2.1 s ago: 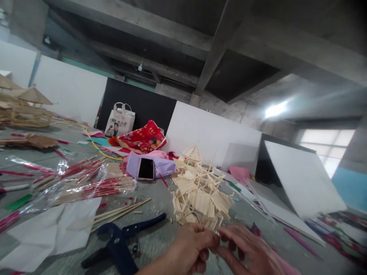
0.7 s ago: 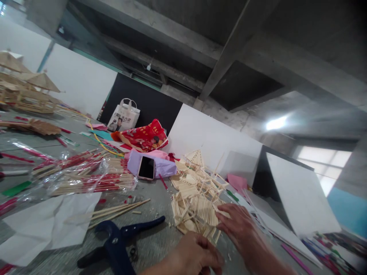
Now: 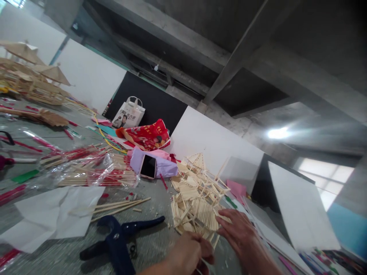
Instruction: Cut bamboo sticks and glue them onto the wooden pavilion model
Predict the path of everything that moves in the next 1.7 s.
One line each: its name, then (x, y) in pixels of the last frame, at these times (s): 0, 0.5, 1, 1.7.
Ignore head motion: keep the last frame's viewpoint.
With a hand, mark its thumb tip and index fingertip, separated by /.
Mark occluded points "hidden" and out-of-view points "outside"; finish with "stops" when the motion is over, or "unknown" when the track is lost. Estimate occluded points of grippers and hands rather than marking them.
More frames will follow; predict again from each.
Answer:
left hand: (212, 251)/(213, 253) (209, 244)/(215, 232) (211, 232)/(212, 229) (201, 232)/(205, 229)
right hand: (220, 229)/(216, 220) (220, 228)/(216, 220) (222, 228)/(217, 220) (241, 273)/outside

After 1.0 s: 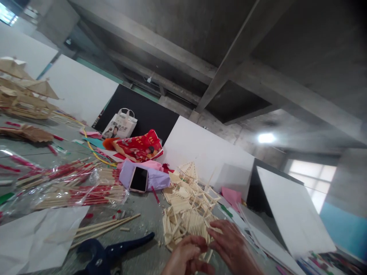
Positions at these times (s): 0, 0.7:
left hand: (201, 246)/(203, 243) (191, 247)/(195, 243)
right hand: (212, 241)/(208, 232) outside

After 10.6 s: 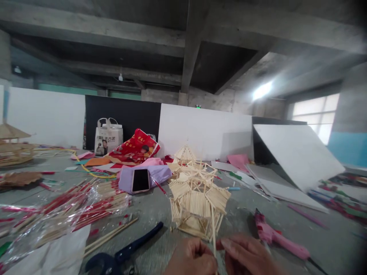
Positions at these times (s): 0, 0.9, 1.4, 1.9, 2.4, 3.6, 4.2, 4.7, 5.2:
long bamboo stick: (214, 233) (213, 240) (213, 238) (212, 238) (213, 239) (212, 239) (213, 240) (213, 239) (215, 237)
right hand: (221, 238)/(219, 255) (210, 233)/(213, 250) (210, 231)/(215, 246) (208, 230)/(215, 248) (208, 231)/(215, 247) (210, 227)/(205, 232) (210, 223)/(205, 229) stops

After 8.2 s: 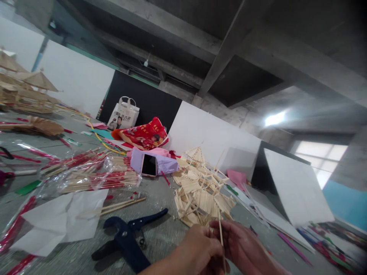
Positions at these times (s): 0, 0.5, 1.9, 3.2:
long bamboo stick: (221, 238) (222, 239) (233, 247) (230, 262)
right hand: (219, 222)/(212, 224) (219, 222)/(213, 224) (228, 229)/(223, 249) (234, 258)/(217, 271)

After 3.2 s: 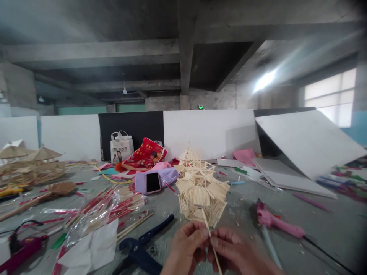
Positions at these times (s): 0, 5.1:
long bamboo stick: (211, 240) (154, 237)
left hand: (208, 229)/(206, 237) (145, 245)/(152, 250)

